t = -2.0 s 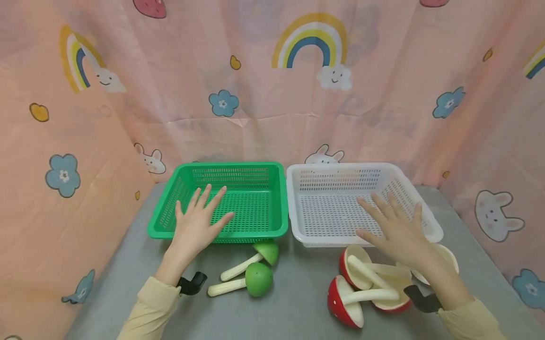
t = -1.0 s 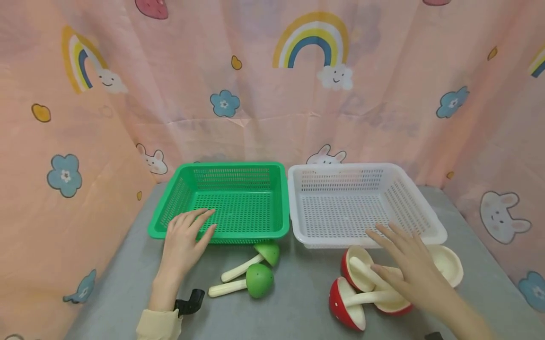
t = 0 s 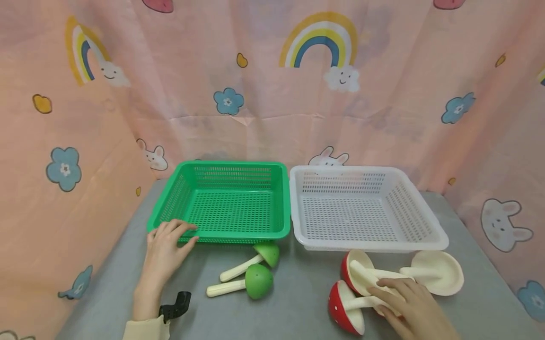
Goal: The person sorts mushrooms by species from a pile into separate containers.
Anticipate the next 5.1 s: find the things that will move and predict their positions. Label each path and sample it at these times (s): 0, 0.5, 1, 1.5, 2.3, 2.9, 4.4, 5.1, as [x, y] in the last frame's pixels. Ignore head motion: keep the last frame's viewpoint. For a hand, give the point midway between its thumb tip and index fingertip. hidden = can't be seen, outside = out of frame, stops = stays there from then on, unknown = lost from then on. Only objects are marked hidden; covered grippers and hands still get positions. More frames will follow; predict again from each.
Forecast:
red-capped toy mushroom: [353, 305] [353, 305] [353, 304] [347, 302] [297, 250] [270, 218] [257, 221] [262, 219]
right hand: [376, 297] [372, 303] [375, 303] [368, 301] [327, 251] [297, 222] [277, 213] [307, 218]

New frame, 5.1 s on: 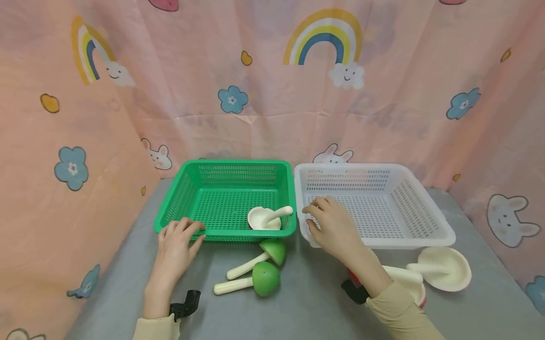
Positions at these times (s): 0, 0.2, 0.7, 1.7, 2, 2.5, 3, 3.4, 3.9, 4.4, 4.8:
red-capped toy mushroom: [410, 291] [410, 291] [410, 291] [410, 291] [410, 291] [392, 290] [391, 296] [375, 285] [352, 272] [322, 247] [294, 220]
right hand: [313, 216] [329, 222] [357, 240] [371, 262] [373, 263] [387, 268] [386, 275] [372, 262] [354, 249] [329, 220] [303, 191]

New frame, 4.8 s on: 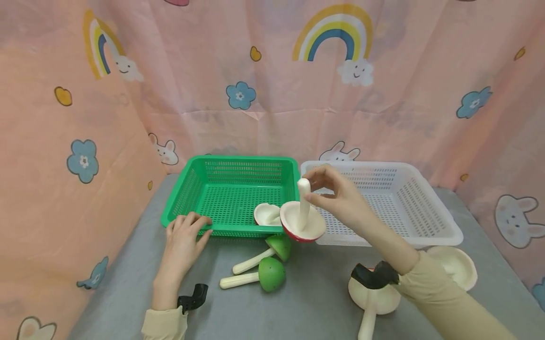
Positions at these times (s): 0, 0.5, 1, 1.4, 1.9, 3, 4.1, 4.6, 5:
red-capped toy mushroom: [303, 216] [280, 180] [276, 185] [274, 188] [266, 190] stops
right hand: [311, 188] [287, 153] [280, 163] [277, 167] [281, 166] [327, 204] [389, 264] [385, 269] [385, 270]

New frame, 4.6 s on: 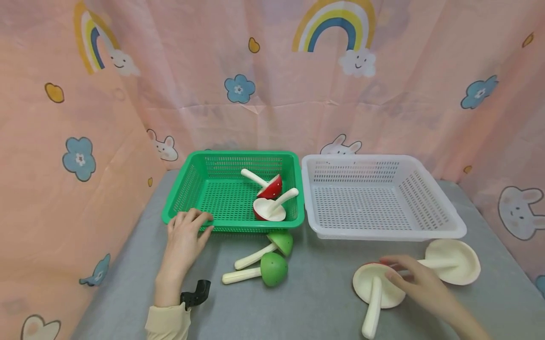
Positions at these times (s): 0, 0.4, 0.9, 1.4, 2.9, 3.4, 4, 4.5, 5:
red-capped toy mushroom: [377, 292] [377, 293] [369, 286] [346, 269] [255, 184] [239, 199] [229, 210] [238, 212] [238, 212]
right hand: [388, 264] [387, 264] [381, 259] [363, 241] [275, 168] [261, 186] [247, 193] [262, 204] [291, 216]

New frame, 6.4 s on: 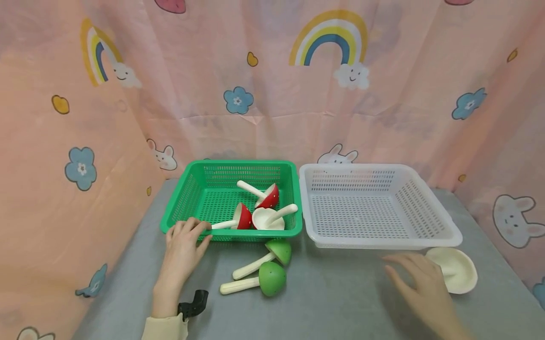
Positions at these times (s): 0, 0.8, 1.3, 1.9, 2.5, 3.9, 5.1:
red-capped toy mushroom: [447, 270] [447, 270] [443, 271] [434, 274] [407, 274] [322, 237] [258, 188]
right hand: [390, 263] [443, 272] [435, 271] [431, 265] [407, 268] [322, 227] [257, 179]

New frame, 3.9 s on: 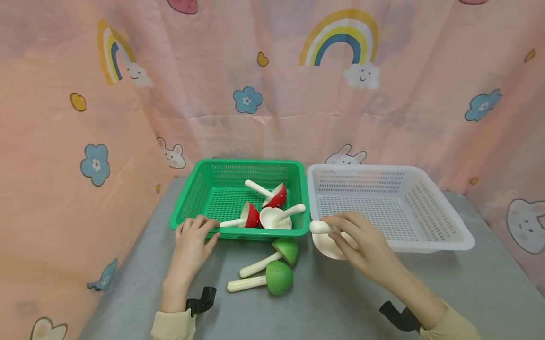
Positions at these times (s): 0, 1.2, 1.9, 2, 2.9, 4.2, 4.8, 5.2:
red-capped toy mushroom: [330, 237] [266, 187] [251, 187] [250, 188] [248, 196] stops
left hand: [229, 231] [230, 231] [229, 232] [229, 232] [230, 231] [248, 236] [269, 261] [273, 275]
right hand: [330, 228] [265, 178] [252, 178] [251, 179] [263, 173] [332, 197] [380, 214] [415, 228]

